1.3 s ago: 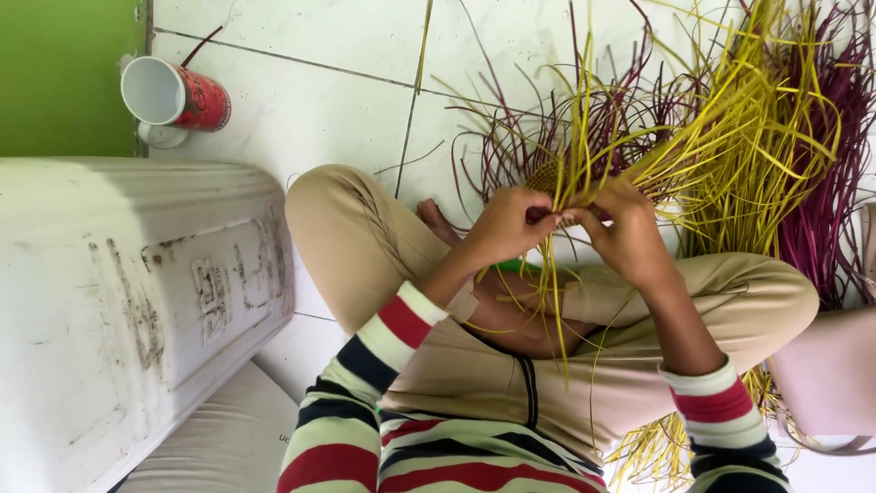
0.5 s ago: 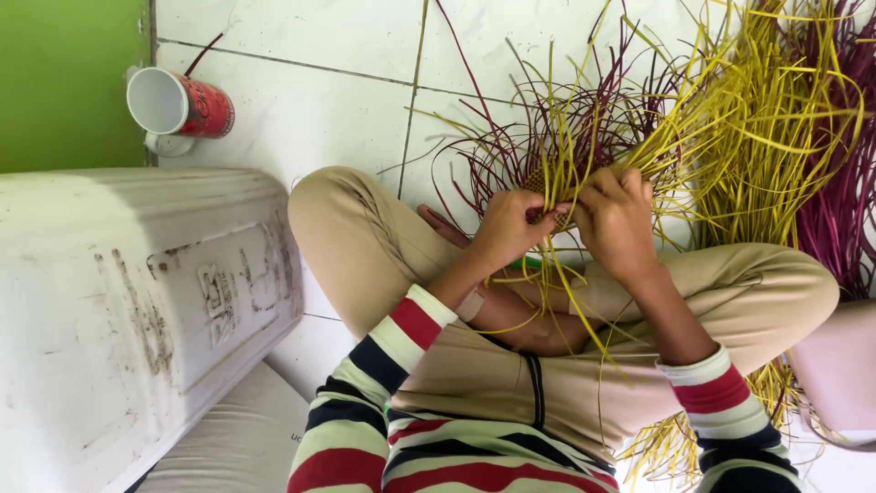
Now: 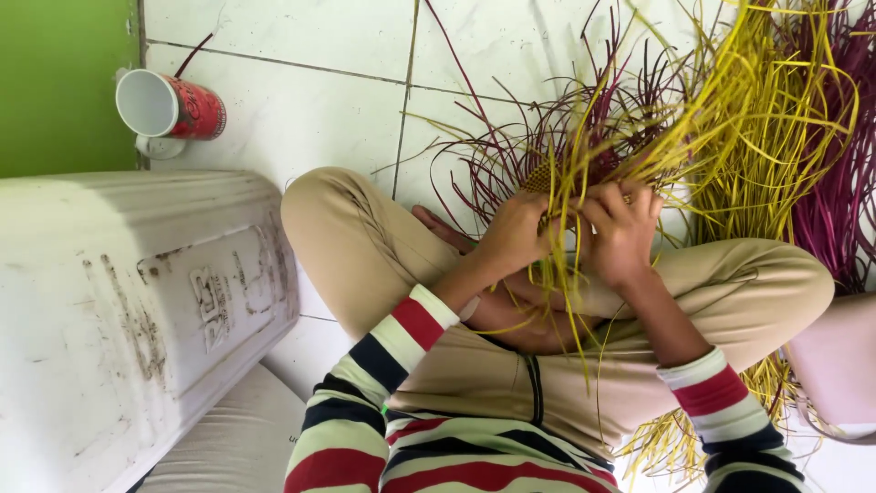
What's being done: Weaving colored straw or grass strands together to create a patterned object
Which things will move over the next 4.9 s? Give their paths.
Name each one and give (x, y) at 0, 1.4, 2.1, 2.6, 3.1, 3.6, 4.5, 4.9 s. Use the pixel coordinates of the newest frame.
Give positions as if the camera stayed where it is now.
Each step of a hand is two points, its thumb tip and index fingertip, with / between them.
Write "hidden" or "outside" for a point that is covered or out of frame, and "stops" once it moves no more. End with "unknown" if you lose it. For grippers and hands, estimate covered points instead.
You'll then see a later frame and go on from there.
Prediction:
left hand: (563, 218)/(558, 217) (564, 210)/(567, 202) (571, 210)/(565, 209) (564, 180)/(544, 185) (552, 155)/(553, 155) (575, 216)/(560, 212) (567, 215)/(551, 204) (562, 214)/(558, 205)
right hand: (578, 208)/(574, 211) (576, 204)/(581, 200) (540, 251)/(557, 225) outside/(856, 300) (815, 281)/(757, 256) (606, 214)/(594, 206) (572, 219)/(568, 211) (572, 226)/(572, 224)

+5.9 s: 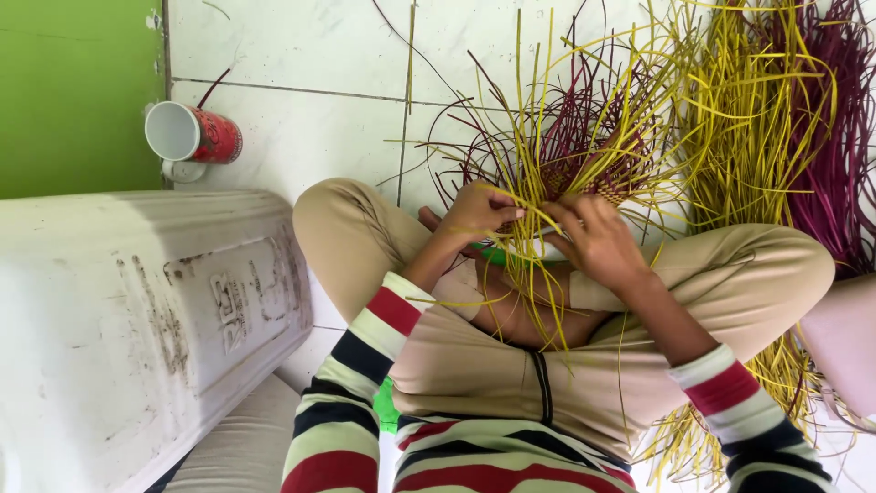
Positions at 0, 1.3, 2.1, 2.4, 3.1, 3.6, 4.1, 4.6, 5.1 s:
left hand: (523, 214)/(516, 212) (535, 213)/(535, 205) (546, 212)/(543, 207) (544, 210)/(542, 204) (550, 212)/(543, 213) (559, 212)/(553, 207) (553, 206)/(550, 207) (564, 211)/(551, 216) (563, 200)/(555, 194)
right hand: (552, 230)/(549, 206) (543, 201)/(549, 193) (564, 194)/(557, 200) (556, 203)/(563, 203) (558, 194)/(569, 202) (572, 202)/(573, 207) (572, 220)/(573, 221) (571, 194)/(573, 196) (575, 221)/(573, 232)

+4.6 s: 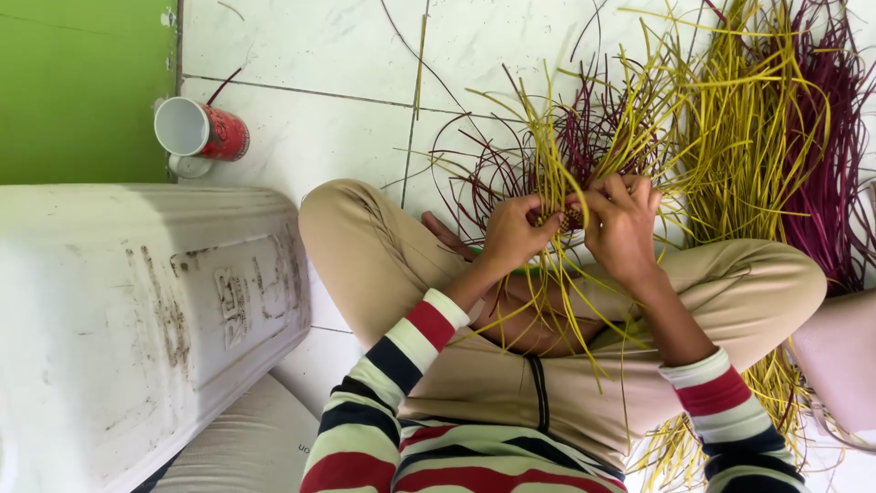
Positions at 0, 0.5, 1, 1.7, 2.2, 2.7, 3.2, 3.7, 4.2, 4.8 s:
yellow and maroon woven straw piece: (579, 175) (581, 182) (578, 189) (573, 182) (575, 184) (588, 200) (585, 197) (589, 199) (582, 199) (582, 198)
left hand: (566, 220)/(552, 224) (564, 209)/(557, 203) (569, 220)/(559, 204) (558, 219)/(554, 219) (558, 218)/(561, 219) (571, 220)/(559, 224) (557, 232)/(550, 223) (555, 223)/(548, 222) (548, 241)/(531, 243) (533, 224)/(530, 223)
right hand: (573, 203)/(575, 205) (576, 230)/(574, 241) (592, 220)/(587, 215) (563, 213)/(562, 207) (560, 218)/(568, 219) (451, 240)/(449, 232) (589, 230)/(585, 253) (527, 251)/(545, 271) (532, 248)/(539, 268) (542, 243)/(547, 266)

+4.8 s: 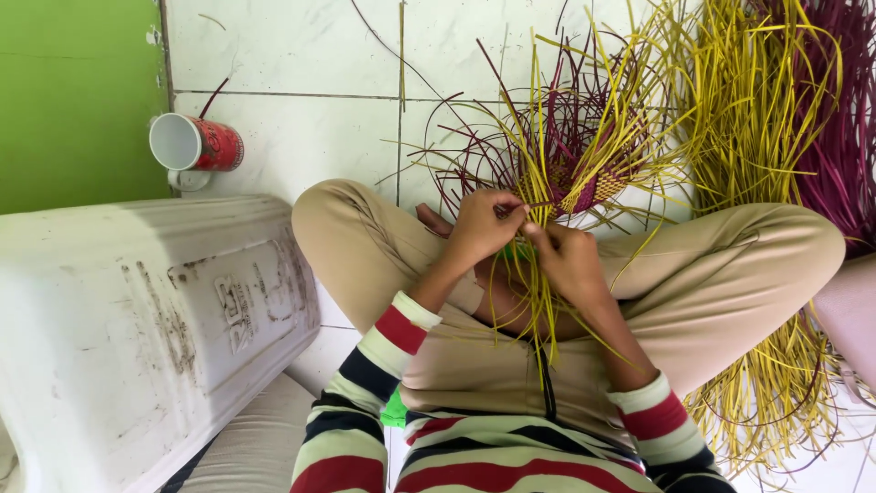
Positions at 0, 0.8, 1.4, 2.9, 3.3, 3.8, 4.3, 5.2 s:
yellow and maroon woven straw piece: (575, 178) (561, 171) stops
left hand: (526, 208)/(524, 207) (527, 210)/(527, 204) (526, 209)/(527, 206) (521, 207)/(526, 206) (533, 208)/(524, 203) (534, 192)/(532, 188) (536, 196)/(534, 191) (542, 194)/(537, 191)
right hand: (537, 227)/(544, 250) (534, 205)/(533, 198) (532, 205)/(533, 199) (535, 220)/(530, 219) (534, 189)/(537, 185) (547, 213)/(543, 208) (540, 197)/(542, 188) (544, 191)/(547, 183)

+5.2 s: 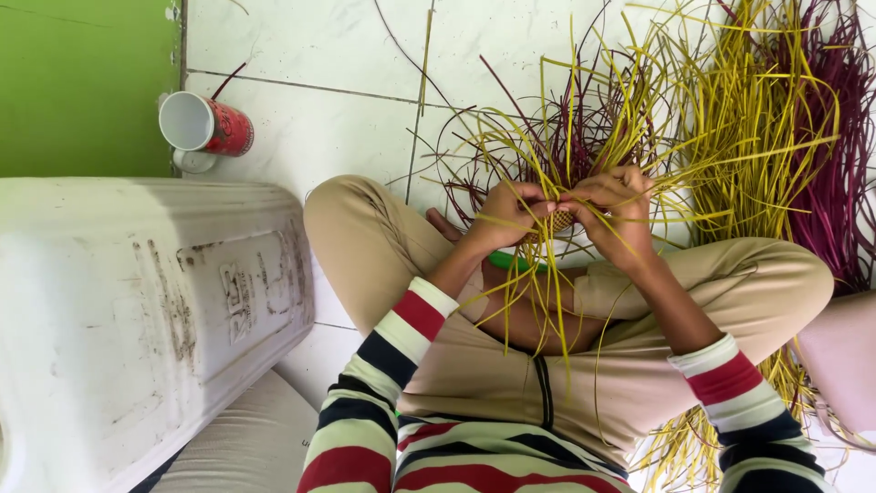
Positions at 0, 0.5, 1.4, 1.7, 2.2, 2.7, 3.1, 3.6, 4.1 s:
left hand: (555, 207)/(550, 204) (552, 207)/(546, 209) (560, 214)/(557, 210) (573, 211)/(556, 219) (559, 201)/(561, 196) (567, 201)/(557, 204) (565, 201)/(560, 192) (563, 203)/(562, 200) (559, 207)/(561, 205)
right hand: (560, 204)/(564, 197) (572, 215)/(563, 217) (577, 198)/(571, 200) (572, 207)/(576, 194) (579, 211)/(578, 216) (579, 185)/(579, 187) (576, 191)/(573, 188) stops

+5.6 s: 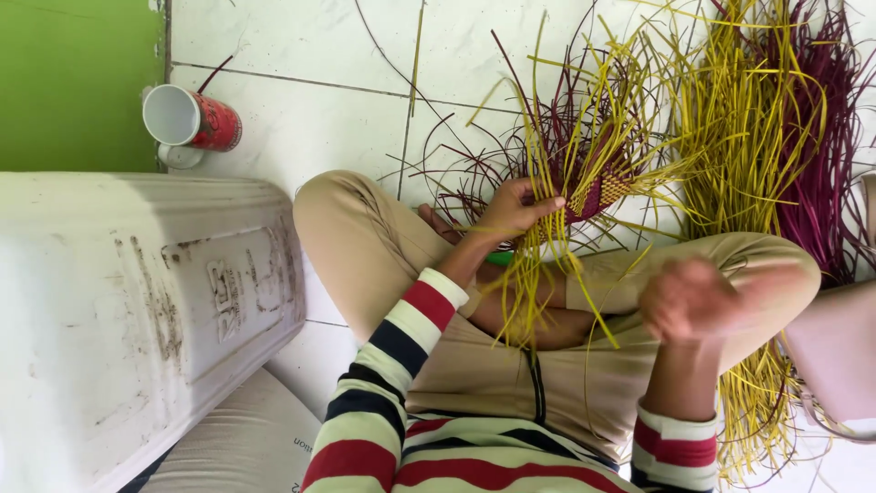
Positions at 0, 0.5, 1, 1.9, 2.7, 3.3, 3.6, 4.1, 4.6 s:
yellow and maroon woven straw piece: (583, 183) (602, 196) (604, 181) (599, 180) (611, 188) (606, 198) (609, 198) (598, 196) (596, 192)
left hand: (564, 202)/(561, 196) (582, 214)/(576, 210) (584, 217)/(580, 204) (582, 210)/(579, 202) (602, 214)/(598, 218) (577, 229)/(576, 229) (583, 221)/(585, 222) (555, 235)/(551, 230) (561, 219)/(562, 213)
right hand: (741, 272)/(665, 284) (529, 249)/(550, 261) (606, 214)/(607, 209) (580, 215)/(585, 211) (574, 242)/(578, 268) (544, 248)/(552, 266) (545, 247)/(550, 264) (544, 242)/(552, 265) (560, 238)/(567, 261)

